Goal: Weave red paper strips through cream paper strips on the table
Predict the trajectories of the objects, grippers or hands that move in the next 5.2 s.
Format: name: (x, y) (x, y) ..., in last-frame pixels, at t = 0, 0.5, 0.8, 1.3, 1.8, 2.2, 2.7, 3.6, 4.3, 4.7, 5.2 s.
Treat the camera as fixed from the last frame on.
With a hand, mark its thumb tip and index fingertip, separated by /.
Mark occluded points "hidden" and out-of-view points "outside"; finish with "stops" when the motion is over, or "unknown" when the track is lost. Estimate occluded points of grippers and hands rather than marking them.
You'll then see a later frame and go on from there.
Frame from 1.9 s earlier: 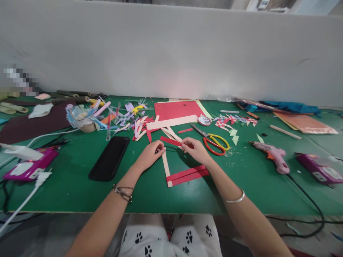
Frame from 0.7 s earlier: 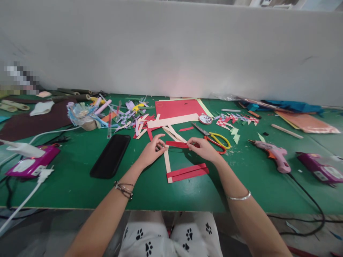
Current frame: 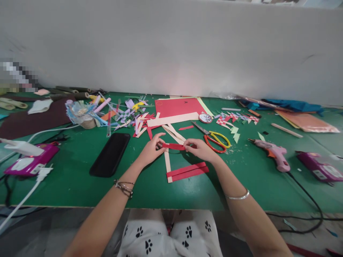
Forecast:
red paper strip: (174, 147) (176, 147) (176, 150) (174, 153) (175, 154) (176, 157) (179, 163) (180, 166) (180, 167) (188, 163) (188, 163)
left hand: (167, 148)/(166, 136) (165, 147)/(165, 136) (164, 146)/(164, 139) (163, 141)/(164, 137) (168, 145)/(169, 145) (168, 145)/(170, 145) (166, 143)/(168, 140) (175, 175)/(175, 158) (171, 180)/(172, 163) (171, 180)/(173, 163) (168, 177)/(173, 164)
right hand: (185, 147)/(184, 149) (186, 147)/(185, 150) (186, 149)/(185, 152) (186, 153)/(185, 155) (183, 153)/(179, 154) (187, 154)/(181, 157) (189, 159)/(184, 162) (189, 162)/(183, 165) (193, 166)/(185, 158) (173, 193)/(170, 171) (175, 194)/(174, 170)

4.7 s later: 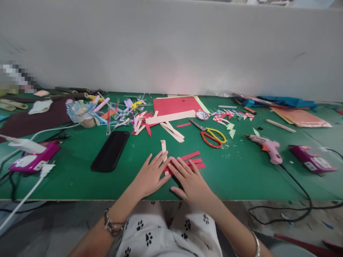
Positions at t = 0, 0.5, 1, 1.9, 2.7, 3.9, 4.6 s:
left hand: (169, 173)/(171, 158) (166, 171)/(171, 159) (168, 176)/(170, 166) (168, 173)/(169, 168) (168, 172)/(167, 162) (167, 173)/(169, 167) (167, 173)/(171, 164)
right hand: (171, 186)/(168, 165) (173, 186)/(172, 165) (177, 181)/(174, 166) (172, 174)/(170, 162) (172, 171)/(168, 164) (175, 184)/(173, 168) (172, 178)/(169, 165)

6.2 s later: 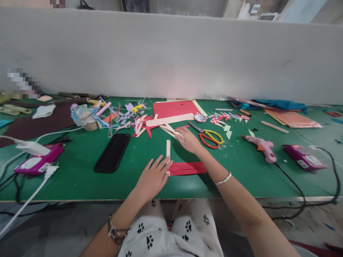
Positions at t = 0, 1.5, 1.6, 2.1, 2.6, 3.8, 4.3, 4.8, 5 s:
folded cream paper strip: (171, 129) (171, 129) (171, 129) (171, 129) (173, 130) (176, 129) (178, 131) (193, 125) (199, 121)
cream paper strip: (168, 131) (168, 131) (168, 131) (168, 131) (168, 131) (168, 131) (168, 131) (175, 137) (165, 127)
right hand: (175, 136)/(172, 133) (180, 135)/(177, 133) (176, 134)/(176, 130) (175, 129)/(173, 129) (169, 127)/(169, 132) (182, 131)/(179, 131) (180, 133)/(181, 138) (193, 124)/(189, 127) (196, 125)/(191, 128)

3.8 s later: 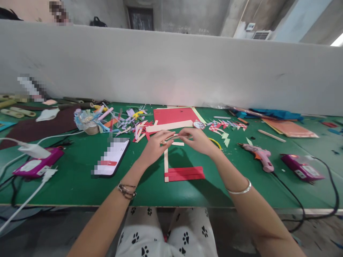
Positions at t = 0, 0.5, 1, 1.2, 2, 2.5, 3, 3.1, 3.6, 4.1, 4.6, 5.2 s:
folded cream paper strip: (173, 136) (175, 139) (191, 135) (195, 130) (181, 143) (184, 147) (185, 138) (194, 131) (192, 134) (199, 133) (227, 152) (212, 169)
cream paper strip: (176, 143) (176, 143) (174, 143) (164, 133) (161, 135) stops
left hand: (174, 141)/(176, 135) (170, 133)/(173, 137) (165, 146)/(166, 142) (162, 143)/(159, 135) (173, 146)/(175, 148) (173, 149)/(174, 145) (169, 145)/(170, 139) (169, 147)/(170, 141) (173, 185)/(178, 173) (171, 180)/(171, 175) (171, 174)/(175, 169) (169, 174)/(172, 172)
right hand: (180, 138)/(177, 137) (179, 139)/(179, 145) (191, 131)/(187, 134) (194, 132)/(189, 135) (183, 144)/(184, 137) (197, 153)/(196, 158) (204, 141)/(200, 146) (207, 137)/(202, 141) (196, 138)/(192, 139) (206, 142)/(200, 143) (223, 158)/(220, 158) (213, 178)/(209, 180)

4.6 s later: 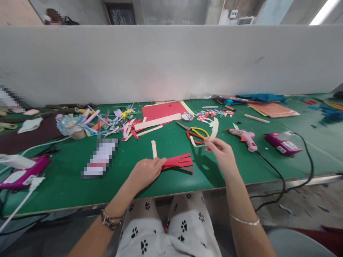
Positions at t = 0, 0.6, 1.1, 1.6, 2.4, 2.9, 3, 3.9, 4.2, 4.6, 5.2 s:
folded cream paper strip: (207, 136) (198, 155) (195, 154) (192, 156) (191, 155) (195, 155) (194, 155) (193, 152) (194, 152) (192, 153) (190, 153)
left hand: (160, 165)/(164, 161) (160, 166)/(162, 164) (160, 164)/(159, 167) (158, 162)/(158, 163) (168, 170)/(161, 167) (163, 162)/(159, 169) (164, 162)/(159, 169) (165, 171)/(161, 165) (163, 167)/(160, 168) stops
right hand: (206, 143)/(205, 144) (201, 164)/(198, 167) (197, 168)/(193, 171) (197, 170)/(196, 176) (192, 168)/(190, 172) (198, 167)/(195, 171) (196, 168)/(193, 172) (195, 165)/(192, 168) (195, 165)/(191, 166) (192, 166)/(189, 168) (191, 168)/(187, 169)

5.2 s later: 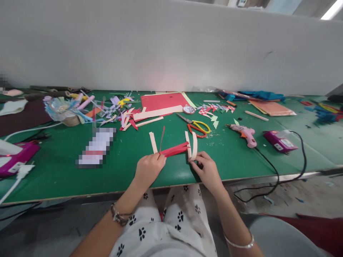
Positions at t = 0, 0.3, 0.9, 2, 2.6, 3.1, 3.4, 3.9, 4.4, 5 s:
red paper strip: (171, 148) (172, 148) (175, 147) (180, 145) (181, 145) (180, 145) (180, 144) (179, 143) (182, 145) (183, 144)
red and cream paper weave: (170, 152) (171, 154) (174, 154) stops
left hand: (163, 157)/(160, 162) (165, 162)/(162, 160) (168, 161)/(172, 151) (181, 153)/(180, 151) (180, 151)/(178, 151) (177, 145)/(176, 149) (175, 145)/(175, 148) (175, 144)/(174, 148) (181, 153)/(180, 151) (179, 154)/(186, 147)

